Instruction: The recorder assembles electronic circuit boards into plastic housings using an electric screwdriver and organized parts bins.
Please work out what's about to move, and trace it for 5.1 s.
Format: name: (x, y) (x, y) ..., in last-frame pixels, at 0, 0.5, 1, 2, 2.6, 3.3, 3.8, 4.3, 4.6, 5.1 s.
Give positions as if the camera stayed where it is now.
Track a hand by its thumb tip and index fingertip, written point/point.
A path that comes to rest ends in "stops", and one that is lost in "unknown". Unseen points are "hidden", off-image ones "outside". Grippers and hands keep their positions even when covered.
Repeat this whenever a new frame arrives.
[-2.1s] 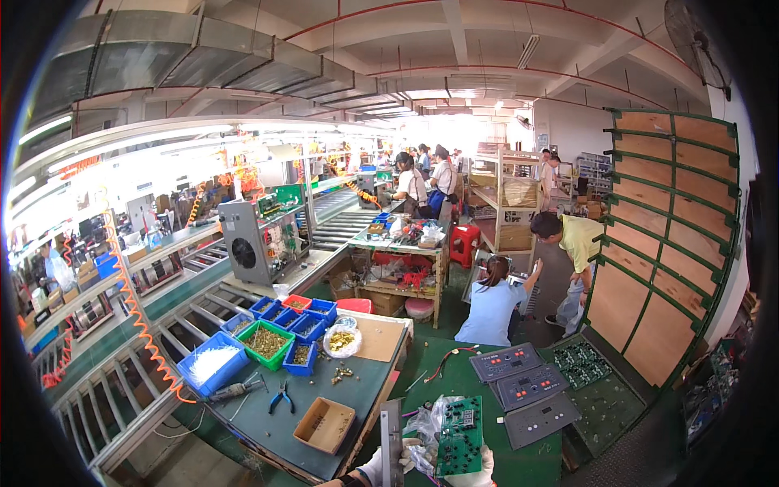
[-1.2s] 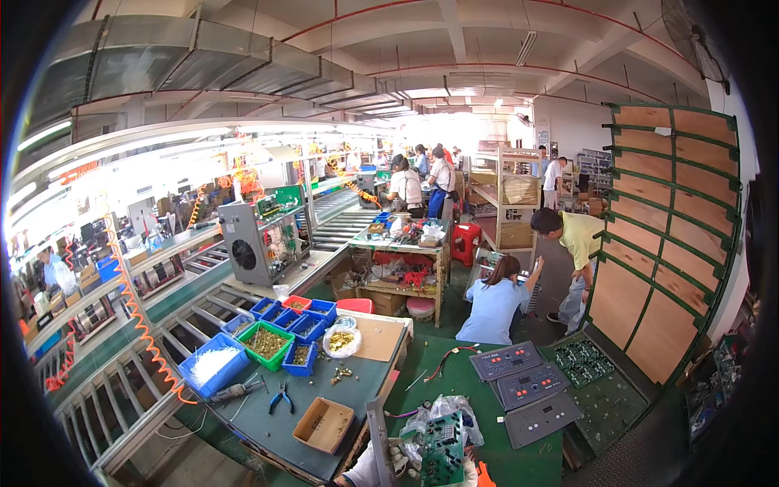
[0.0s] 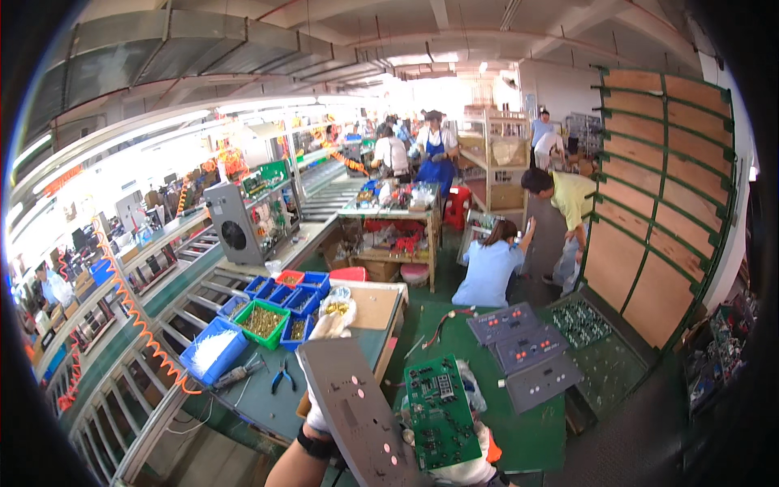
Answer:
gray control panel housing: (357, 412) (352, 435) (343, 432) (407, 440) (419, 442) (425, 437) (374, 410) (358, 400) (348, 396) (350, 392)
green circuit board: (441, 412) (430, 419) (409, 423) hidden hidden hidden hidden (409, 413) (400, 412) (400, 410)
left hand: (336, 357)/(356, 356) (315, 328)/(325, 359) (340, 312)/(343, 348) (386, 334)/(383, 361) (405, 350)/(386, 367) (413, 351)/(392, 362) (392, 329)/(383, 356) (372, 319)/(359, 348) (365, 311)/(359, 340) (370, 315)/(360, 345)
right hand: (486, 421)/(422, 408) (465, 430)/(414, 419) (431, 434)/(389, 417) (444, 446)/(406, 443) (431, 449)/(407, 447) (437, 444)/(410, 443) (458, 388)/(413, 384) (438, 384)/(389, 388) (436, 386)/(377, 393) (433, 387)/(381, 392)

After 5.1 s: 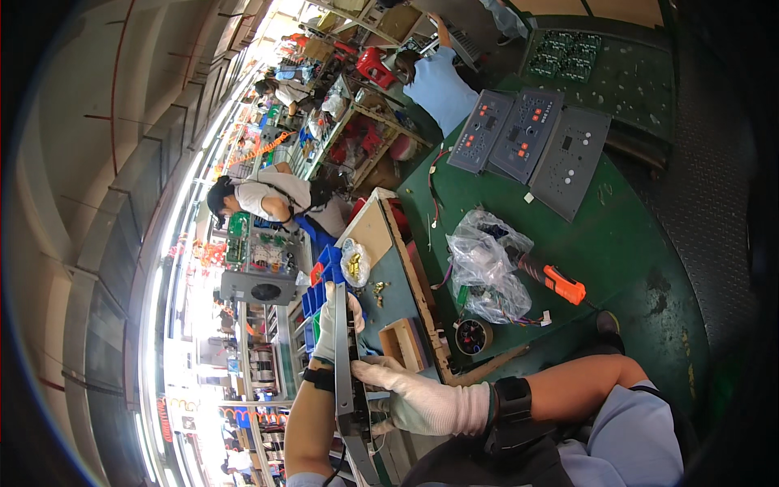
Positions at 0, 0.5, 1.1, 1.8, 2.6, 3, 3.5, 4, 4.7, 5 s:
gray control panel housing: (346, 380) (356, 378) (359, 375) (369, 374) (366, 367) (355, 371) (357, 377) (359, 380) (412, 365) (417, 368)
green circuit board: (360, 390) (367, 386) (373, 376) hidden hidden (361, 363) (360, 373) (363, 377) (413, 365) (424, 369)
left hand: (330, 286)/(352, 311) (330, 282)/(353, 309) (326, 286)/(354, 310) (330, 286)/(358, 313) (318, 285)/(350, 308) (270, 299)/(309, 295) (267, 312)/(304, 310) (272, 317)/(309, 316) (352, 342)/(374, 312) (362, 368)/(385, 343)
right hand: (355, 361)/(351, 373) (362, 361)/(356, 370) (374, 367)/(356, 374) (376, 366)/(360, 373) (375, 368)/(364, 368) (369, 391)/(369, 352) (372, 407)/(368, 358) (375, 411)/(373, 361) (430, 405)/(421, 346) (445, 406)/(429, 355)

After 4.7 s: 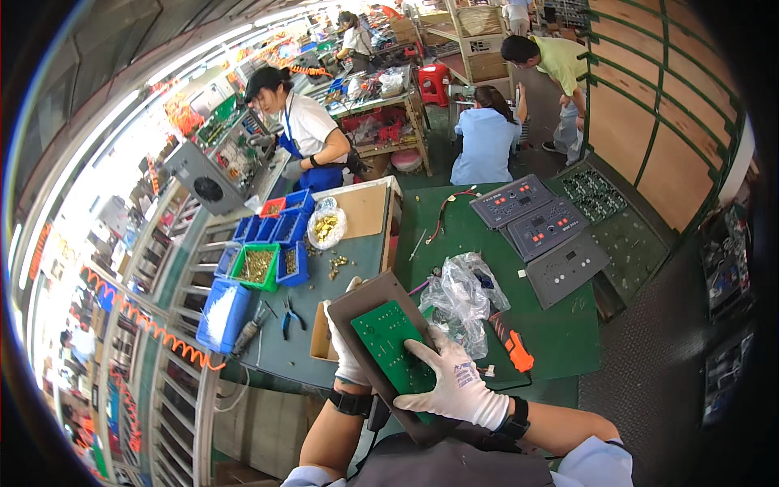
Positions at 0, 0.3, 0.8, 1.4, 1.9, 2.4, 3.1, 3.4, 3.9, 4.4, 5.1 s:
gray control panel housing: (392, 356) (389, 361) (379, 363) (390, 369) (389, 371) (389, 373) (383, 379) (372, 381) (375, 344) (338, 326) (312, 340)
green circuit board: (396, 357) (394, 365) (384, 373) (395, 379) (394, 382) (394, 384) (385, 388) (371, 385) (373, 332) (330, 317) (307, 332)
left hand: (330, 301)/(372, 285) (325, 334)/(360, 320) (361, 358)/(357, 340) (367, 366)/(362, 347) (365, 368)/(363, 352) (365, 369)/(362, 353) (358, 371)/(356, 354) (342, 367)/(341, 351) (338, 298)/(333, 294) (307, 294)/(315, 294) (308, 309)/(315, 303)
right hand: (399, 404)/(409, 341) (400, 410)/(406, 354) (407, 387)/(424, 330) (419, 380)/(426, 354) (419, 382)/(427, 360) (422, 386)/(430, 362) (414, 392)/(411, 362) (395, 387)/(391, 363) (390, 337)/(382, 325) (333, 316)/(333, 315) (301, 337)/(301, 328)

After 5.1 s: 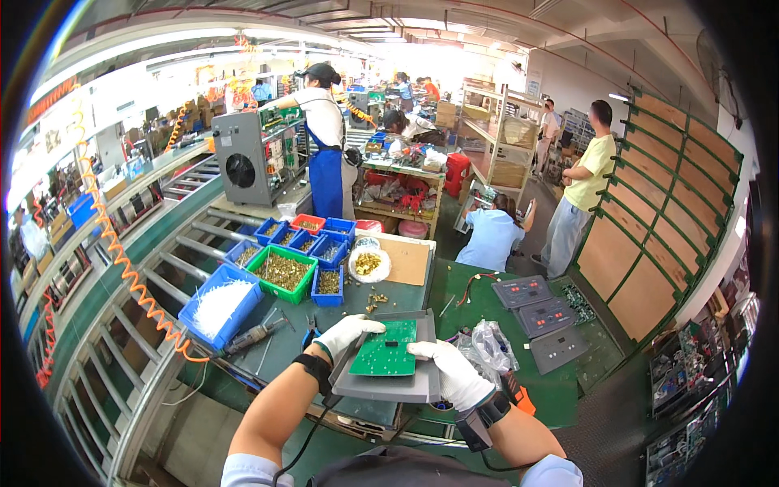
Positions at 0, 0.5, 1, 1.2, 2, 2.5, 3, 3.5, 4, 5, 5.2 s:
gray control panel housing: (388, 357) (401, 348) (395, 323) (395, 321) (454, 314) (387, 347) (376, 360) stops
green circuit board: (386, 348) (390, 348) (397, 333) (397, 334) (388, 344) (384, 348) (373, 361) stops
orange electric screwdriver: (520, 394) (520, 394) (520, 394) (520, 394) (520, 394) (520, 394) (520, 394) (520, 394) (517, 394) (480, 339) (476, 351)
left hand: (382, 328)/(376, 325) (383, 323)/(385, 304) (375, 333)/(372, 297) (374, 326)/(364, 286) (414, 319)/(401, 289) (372, 328)/(353, 314) (370, 345)/(354, 333) (372, 345)/(358, 320) (352, 342)/(347, 322) (425, 379)/(429, 369) (410, 376)/(418, 367)
right hand: (412, 347)/(402, 340) (398, 360)/(416, 325) (399, 383)/(413, 331) (405, 378)/(409, 326) (447, 319)/(450, 308) (393, 363)/(409, 338) (384, 377)/(408, 360) (389, 375)/(412, 360) (516, 408)/(523, 393) (487, 374)/(500, 357) (485, 349)/(497, 330)

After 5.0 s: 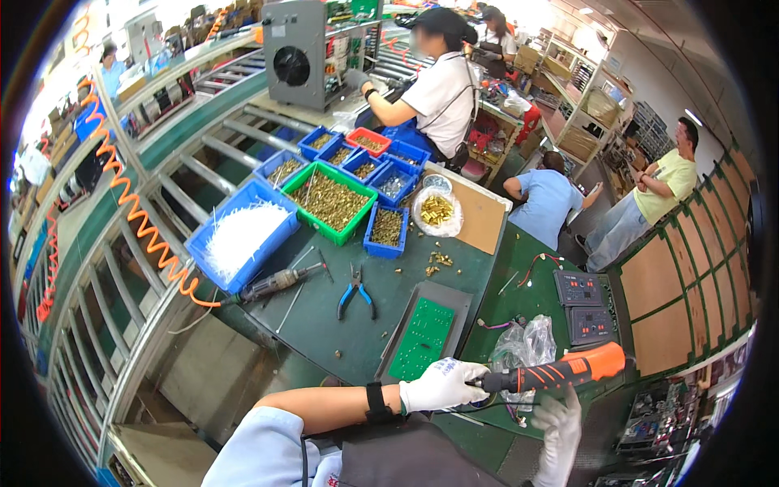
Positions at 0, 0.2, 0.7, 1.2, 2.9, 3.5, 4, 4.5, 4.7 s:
orange electric screwdriver: (557, 370) (556, 396) (597, 419) (597, 411) (552, 364) (523, 344) (510, 328) (596, 419) (556, 417)
left hand: (483, 396)/(487, 381) (474, 400)/(483, 387) (384, 335)/(375, 328) (404, 345)/(405, 349) (414, 380)/(431, 334) (415, 378)/(432, 332) (414, 378)/(434, 334) (453, 355)/(460, 331) (491, 368)/(482, 350)
right hand: (559, 425)/(567, 394) (568, 396)/(577, 366) (607, 416)/(621, 386) (606, 410)/(618, 382) (506, 354)/(524, 348) (468, 345)/(498, 318) (457, 345)/(489, 301) (605, 417)/(597, 414) (566, 415)/(554, 413)

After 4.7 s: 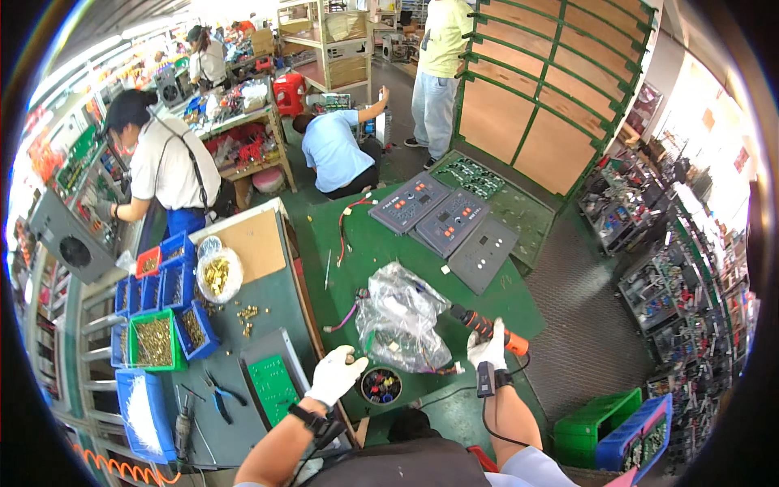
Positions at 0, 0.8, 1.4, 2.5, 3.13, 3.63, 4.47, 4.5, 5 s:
orange electric screwdriver: (492, 331) (473, 328) stops
clear plastic bag of small parts: (403, 334) (399, 322) (380, 328) (383, 339) (377, 337) stops
left hand: (367, 362)/(350, 351) (375, 329)/(361, 323) (385, 349)/(379, 334) (363, 340)/(364, 337) (376, 352)/(370, 343) (356, 342)/(360, 336) (376, 349)/(372, 343) (376, 349)/(372, 343) (363, 339)/(363, 337)
right hand: (501, 319)/(490, 325) (413, 342)/(409, 327) (402, 355)/(398, 340) (407, 352)/(407, 334) (399, 360)/(390, 346) (397, 361)/(394, 342) (399, 364)/(398, 345) (399, 364)/(399, 346) (397, 360)/(395, 340)

